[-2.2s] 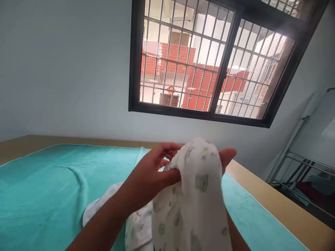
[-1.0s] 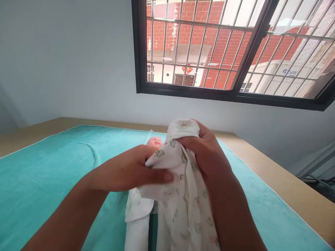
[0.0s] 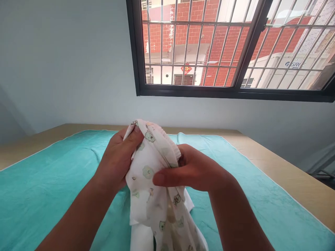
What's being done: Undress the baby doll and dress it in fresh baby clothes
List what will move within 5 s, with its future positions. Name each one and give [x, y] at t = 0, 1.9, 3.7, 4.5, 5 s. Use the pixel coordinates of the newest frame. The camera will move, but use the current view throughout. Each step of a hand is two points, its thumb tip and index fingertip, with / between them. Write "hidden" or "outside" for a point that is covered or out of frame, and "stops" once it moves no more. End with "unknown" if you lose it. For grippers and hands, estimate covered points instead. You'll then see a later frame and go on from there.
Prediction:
white patterned baby pants: [159, 185] [168, 160] outside outside outside
left hand: [144, 125]/[150, 137] [154, 135]/[162, 140] outside outside unknown
right hand: [154, 190]/[153, 180] [177, 133]/[167, 128] outside outside outside

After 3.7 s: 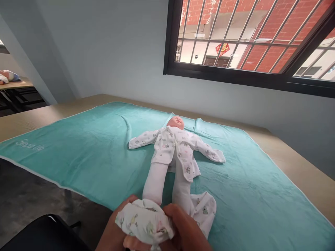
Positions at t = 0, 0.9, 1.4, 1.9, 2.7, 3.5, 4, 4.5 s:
white patterned baby pants: [152, 223] [163, 209] [157, 211] [155, 218] [163, 209] [174, 191] [176, 191] [185, 191]
left hand: [141, 212]/[141, 212] [152, 204]/[157, 188] unknown
right hand: [163, 240]/[161, 225] [176, 233]/[177, 232] [172, 230]/[173, 224] [175, 227]/[168, 229] [180, 181]/[179, 187] [180, 178]/[178, 175] [183, 199]/[178, 190] [183, 166]/[176, 174]

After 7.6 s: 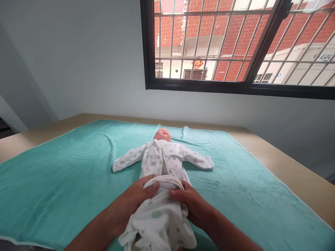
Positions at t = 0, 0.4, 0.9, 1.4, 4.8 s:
white patterned baby pants: [160, 215] [157, 218] [152, 226] [161, 230] hidden
left hand: [162, 186]/[171, 180] [159, 186]/[168, 180] [161, 199]/[164, 193] [157, 225]/[171, 211] unknown
right hand: [169, 195]/[161, 189] [165, 211]/[159, 205] [160, 225]/[157, 210] [162, 203]/[160, 196] unknown

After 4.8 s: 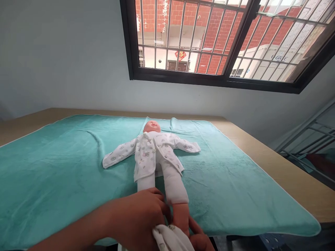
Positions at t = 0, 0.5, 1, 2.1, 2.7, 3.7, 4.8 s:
white patterned baby pants: hidden [173, 234] [176, 221] [178, 216] [179, 210] [178, 205] [164, 200]
baby doll in white top: hidden hidden [156, 154] [156, 154] [156, 152] [156, 144] [156, 144]

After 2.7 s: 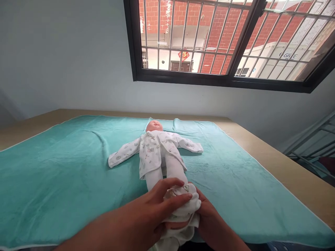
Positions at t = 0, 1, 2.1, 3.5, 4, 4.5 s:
white patterned baby pants: [181, 213] [180, 207] [166, 202] [168, 184] [163, 192] [165, 187]
baby doll in white top: [159, 153] [158, 145] stops
left hand: [159, 224]/[192, 198] [178, 211]/[187, 180] [152, 172]/[156, 174] [150, 155]/[144, 164] [160, 150]/[154, 155] [142, 168]/[144, 168]
right hand: [184, 200]/[180, 189] [188, 162]/[190, 171] [179, 196]/[175, 199] [180, 156]/[185, 161] [172, 158]/[174, 156] [174, 145]/[177, 148]

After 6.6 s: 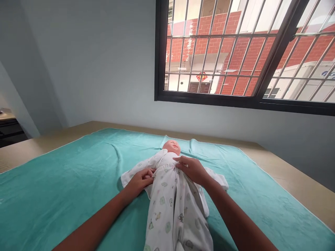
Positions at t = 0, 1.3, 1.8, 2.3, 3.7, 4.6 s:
white patterned baby pants: [175, 208] [177, 201] [180, 197] [180, 208] [167, 205] [167, 206]
left hand: [157, 179]/[154, 181] [159, 175]/[156, 176] [164, 174]/[163, 175] [166, 176]/[166, 176] [160, 156]/[161, 158] [157, 168]/[158, 168]
right hand: [179, 165]/[177, 167] [190, 182]/[186, 180] unknown

